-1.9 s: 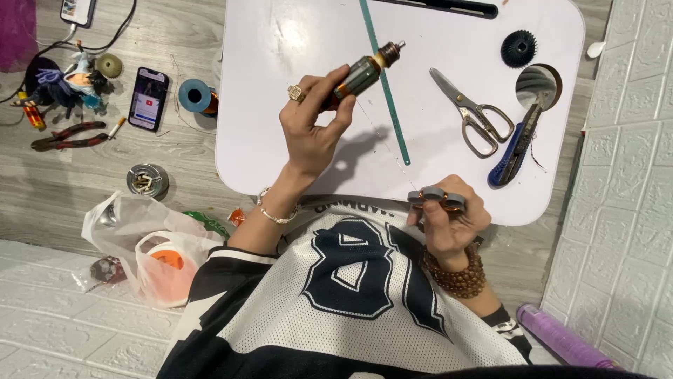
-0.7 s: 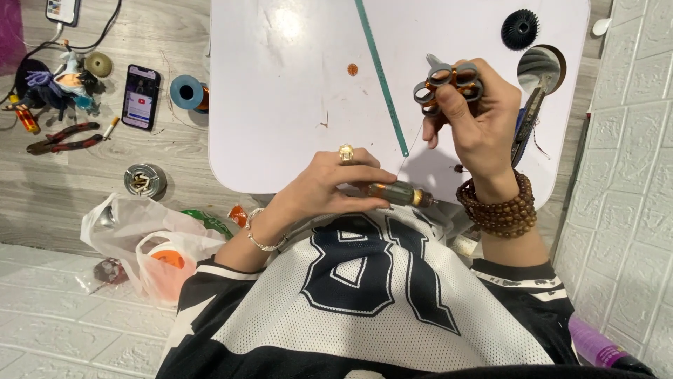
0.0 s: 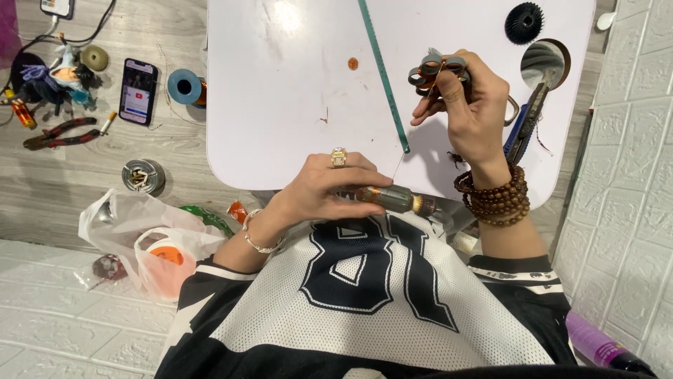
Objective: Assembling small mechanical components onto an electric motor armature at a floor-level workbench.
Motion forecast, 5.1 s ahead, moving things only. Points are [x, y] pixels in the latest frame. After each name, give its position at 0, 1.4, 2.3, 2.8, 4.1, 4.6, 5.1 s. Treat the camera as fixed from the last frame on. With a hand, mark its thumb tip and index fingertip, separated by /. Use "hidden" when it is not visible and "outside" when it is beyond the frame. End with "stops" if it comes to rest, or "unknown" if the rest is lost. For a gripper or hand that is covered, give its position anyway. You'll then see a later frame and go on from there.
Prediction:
electric motor armature: [394, 198] [336, 102] [354, 65] [358, 70] [377, 93] [386, 154] [398, 184]
flower-shaped metal spool with copper wire: [439, 77] [389, 136] [399, 191] [422, 216] [463, 187] [508, 103] [461, 67]
left hand: [381, 211]/[387, 186] [318, 118]/[324, 75] [349, 79]/[343, 51] [351, 83]/[348, 57] [368, 104]/[369, 78] [372, 165]/[383, 140] [378, 197]/[386, 169]
right hand: [440, 76]/[426, 72] [379, 137]/[374, 130] [392, 198]/[396, 178] [409, 220]/[413, 201] [479, 196]/[448, 181] [534, 110]/[496, 104] [482, 58]/[455, 60]

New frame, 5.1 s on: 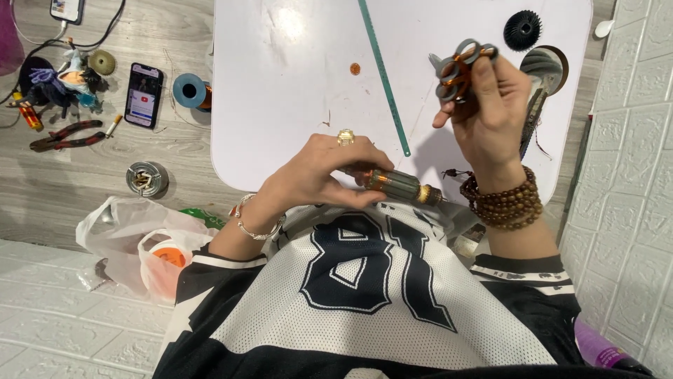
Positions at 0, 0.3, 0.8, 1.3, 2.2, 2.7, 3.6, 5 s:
electric motor armature: [400, 186] [399, 195] [396, 197] [384, 66] [392, 90] [400, 156] [392, 179] [418, 186]
flower-shaped metal spool with copper wire: [463, 72] [440, 87] [410, 109] [385, 163] [437, 172] [446, 101] [431, 111] [414, 113]
left hand: [380, 199]/[388, 172] [378, 210]/[391, 178] [370, 208]/[389, 173] [372, 87]/[372, 47] [378, 104]/[387, 77] [389, 169]/[398, 143] [380, 191]/[388, 167] [399, 199]/[405, 170]
right hand: [484, 63]/[457, 65] [456, 78]/[433, 78] [409, 99]/[403, 110] [383, 168]/[375, 161] [425, 179]/[427, 162] [461, 84]/[438, 100] [448, 89]/[423, 105] [414, 105]/[409, 119]

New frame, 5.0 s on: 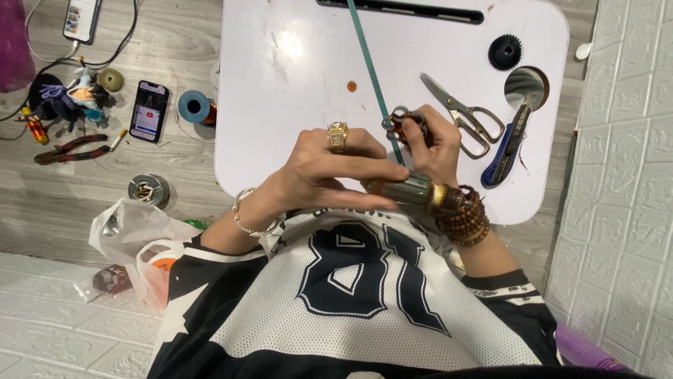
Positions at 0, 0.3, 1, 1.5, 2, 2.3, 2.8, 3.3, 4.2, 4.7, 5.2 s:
electric motor armature: [410, 191] [422, 171] [395, 54] [382, 75] [396, 127] [403, 190] [371, 134] [330, 19] [386, 125] [374, 182] [354, 97]
flower-shaped metal spool with copper wire: [406, 125] [407, 134] [410, 197] [433, 214] [545, 132] [528, 18] [419, 98] [403, 169] [469, 143] [433, 110] [408, 167]
left hand: [392, 203]/[398, 176] [403, 188]/[408, 157] [386, 76]/[390, 42] [377, 92]/[384, 67] [385, 136]/[396, 117] [388, 201]/[404, 180] [370, 156]/[370, 114] [325, 39]/[318, 8] [377, 140]/[385, 120] [360, 194]/[376, 164] [333, 106]/[345, 79]
right hand: [406, 118]/[402, 131] [393, 134]/[393, 146] [403, 204]/[400, 189] [429, 216]/[431, 199] [545, 163]/[529, 127] [550, 9]/outside [411, 90]/[415, 100] [396, 170]/[390, 170] [478, 144]/[454, 142] [437, 91]/[429, 109] [404, 158]/[406, 177]

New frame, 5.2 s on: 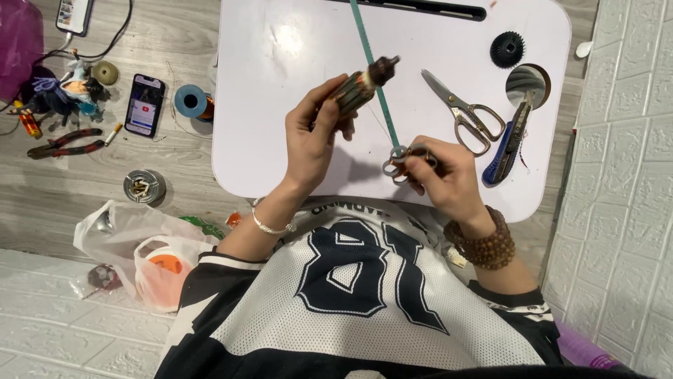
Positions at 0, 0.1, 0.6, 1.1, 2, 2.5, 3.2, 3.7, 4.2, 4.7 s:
electric motor armature: [353, 93] [361, 98] [388, 142] [379, 152] [381, 149] [381, 156] [384, 161] [388, 163] [381, 159] [377, 159]
flower-shaped metal spool with copper wire: [408, 164] [405, 170] [421, 150] [403, 135] [408, 106] [401, 99] [401, 110] stops
left hand: [332, 101]/[345, 74] [349, 108]/[350, 82] [380, 155]/[383, 129] [376, 160]/[379, 142] [388, 158]/[382, 130] [385, 166]/[379, 147] [381, 164]/[389, 145] [382, 165]/[387, 148] [377, 166]/[379, 146] [370, 167]/[375, 141]
right hand: [404, 155]/[405, 175] [394, 167]/[395, 180] [409, 144]/[412, 166] [397, 123]/[401, 143] [407, 93]/[397, 108] [398, 91]/[394, 94] [399, 97]/[403, 90] [410, 104]/[414, 93] [380, 167]/[385, 149] [370, 165]/[376, 149]

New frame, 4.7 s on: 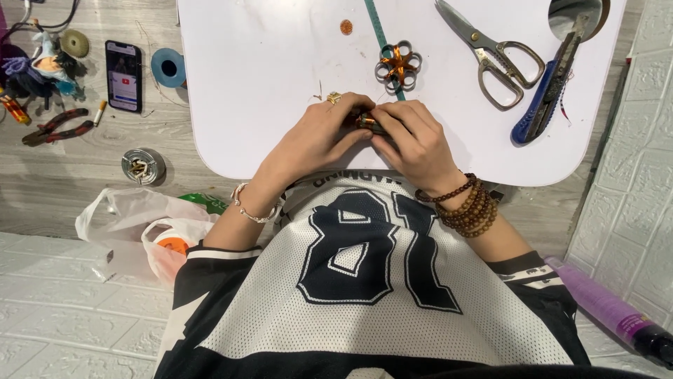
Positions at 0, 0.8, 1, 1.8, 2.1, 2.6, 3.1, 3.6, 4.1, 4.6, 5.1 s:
electric motor armature: [374, 123] [380, 123] [381, 124] [377, 124] [377, 124] [380, 125] [381, 125] [385, 140] [357, 113] [353, 76] [367, 83]
flower-shaped metal spool with copper wire: [397, 66] [397, 66] [397, 66] [397, 66] [397, 66] [397, 66] [391, 67] [402, 60] [427, 109] [413, 160] [396, 175]
left hand: [368, 133]/[371, 102] [372, 131]/[373, 103] [371, 132]/[375, 103] [371, 135]/[373, 101] [368, 133]/[373, 101] [367, 133]/[371, 98] [367, 133]/[377, 104] [367, 147]/[382, 121] [344, 121]/[359, 93] [331, 87]/[348, 61] [373, 109]/[362, 70]
right hand: [367, 130]/[373, 111] [376, 131]/[380, 109] [378, 132]/[384, 110] [375, 131]/[373, 108] [378, 131]/[376, 109] [396, 118]/[388, 101] [396, 76]/[406, 33] [405, 72]/[402, 38] [427, 91]/[417, 85] [399, 145]/[389, 141] [386, 160]/[375, 156]

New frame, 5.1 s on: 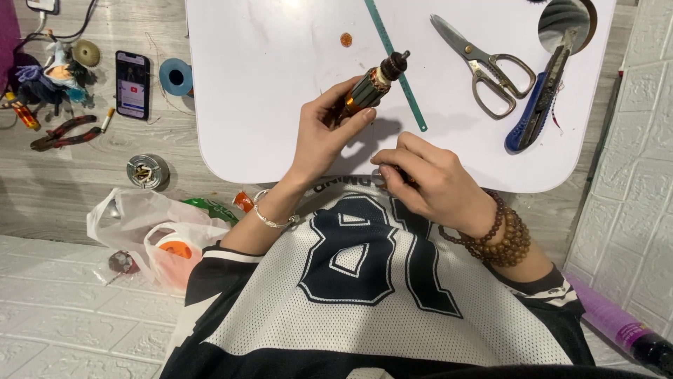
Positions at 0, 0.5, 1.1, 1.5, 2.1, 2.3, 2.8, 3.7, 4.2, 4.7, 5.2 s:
electric motor armature: [367, 92] [376, 94] [394, 124] [393, 131] [402, 169] [405, 179] [407, 184] [354, 71] [381, 100] [397, 150] [397, 169]
flower-shaped metal spool with copper wire: [393, 176] [399, 175] [422, 157] [423, 152] [444, 137] [433, 122] [438, 80] [401, 162] [411, 161] [419, 113] [424, 80]
left hand: [373, 116]/[363, 79] [365, 110]/[368, 83] [388, 149]/[390, 102] [389, 149]/[394, 109] [388, 175]/[397, 138] [391, 186]/[400, 156] [390, 192]/[397, 162] [347, 91]/[340, 48] [370, 115]/[373, 79] [386, 165]/[391, 129] [377, 176]/[390, 149]
right hand: [385, 165]/[375, 161] [389, 166]/[378, 161] [394, 153]/[394, 151] [398, 146]/[399, 149] [421, 136]/[421, 134] [426, 103]/[423, 97] [441, 71]/[442, 58] [388, 160]/[387, 152] [400, 156]/[400, 148] [406, 102]/[405, 110] [426, 66]/[414, 73]

